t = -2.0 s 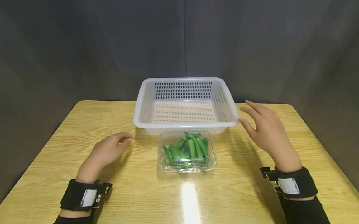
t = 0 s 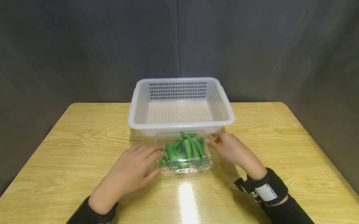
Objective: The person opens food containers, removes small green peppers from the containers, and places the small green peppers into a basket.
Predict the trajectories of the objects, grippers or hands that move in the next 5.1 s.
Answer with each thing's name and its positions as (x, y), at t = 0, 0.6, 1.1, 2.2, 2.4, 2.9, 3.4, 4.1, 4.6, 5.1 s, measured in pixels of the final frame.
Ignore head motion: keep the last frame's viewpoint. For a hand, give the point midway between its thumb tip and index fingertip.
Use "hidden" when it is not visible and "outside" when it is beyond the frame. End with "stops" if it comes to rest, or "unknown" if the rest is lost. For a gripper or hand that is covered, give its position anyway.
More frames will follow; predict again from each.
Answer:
left hand: (166, 159) (165, 161) (165, 157) (165, 157) (165, 156) (165, 157) (166, 157) (165, 155) (166, 153) (176, 154)

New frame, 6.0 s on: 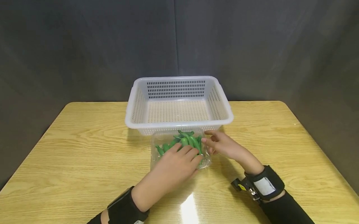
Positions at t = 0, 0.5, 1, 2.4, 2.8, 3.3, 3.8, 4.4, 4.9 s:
left hand: (199, 160) (205, 158) (203, 157) (211, 153) (210, 153) (209, 151) (207, 148) (208, 150) (209, 151)

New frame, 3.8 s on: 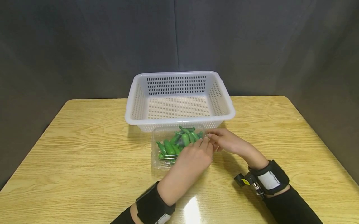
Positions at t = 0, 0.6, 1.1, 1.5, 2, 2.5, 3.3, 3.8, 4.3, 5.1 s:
clear plastic clamshell container of green peppers: (182, 146) (180, 146) (180, 146) (180, 147) (180, 147) (180, 147) (180, 147) (180, 147) (177, 148) (173, 149)
left hand: (208, 145) (209, 146) (210, 147) (210, 148) (210, 149) (210, 150) (210, 147) (206, 139) (201, 140) (178, 145)
right hand: (206, 133) (205, 133) (205, 133) (204, 134) (204, 134) (203, 135) (205, 133) (207, 132) (203, 138) (201, 141)

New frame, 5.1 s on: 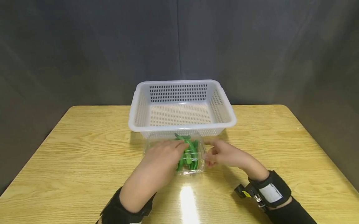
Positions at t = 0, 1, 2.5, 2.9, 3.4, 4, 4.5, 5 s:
clear plastic clamshell container of green peppers: (175, 156) (181, 165) (190, 170) (188, 169) (188, 169) (187, 168) (186, 166) (185, 164)
pair of small green peppers: hidden (172, 173) (195, 179) (198, 178) (201, 177) (200, 175) (201, 173) (198, 170)
left hand: (181, 151) (176, 141) (159, 137) (149, 143) (137, 152) (129, 161) stops
right hand: (202, 147) (205, 153) (208, 145) (206, 143) (208, 144) (209, 141) (210, 139) (209, 138)

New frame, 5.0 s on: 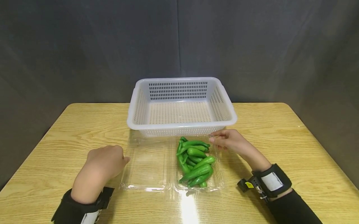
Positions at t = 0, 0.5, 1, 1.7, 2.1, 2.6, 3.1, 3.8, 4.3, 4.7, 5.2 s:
left hand: (128, 161) (131, 161) (132, 161) (133, 164) (145, 159) (168, 180) (168, 186) stops
right hand: (209, 136) (209, 136) (209, 135) (210, 135) (212, 135) (210, 135) (201, 139) (194, 163) (194, 168) (195, 167) (197, 165)

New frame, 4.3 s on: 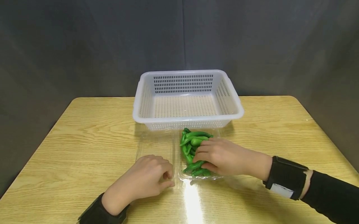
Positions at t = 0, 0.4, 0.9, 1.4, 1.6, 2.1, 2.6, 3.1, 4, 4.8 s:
pair of small green peppers: (202, 160) (202, 160) (203, 158) (202, 155) (202, 153) (202, 149) (205, 141) (209, 126) (215, 105) (217, 109)
right hand: (198, 162) (199, 161) (202, 159) (202, 157) (202, 154) (202, 148) (204, 143) (206, 129) (214, 106) (217, 109)

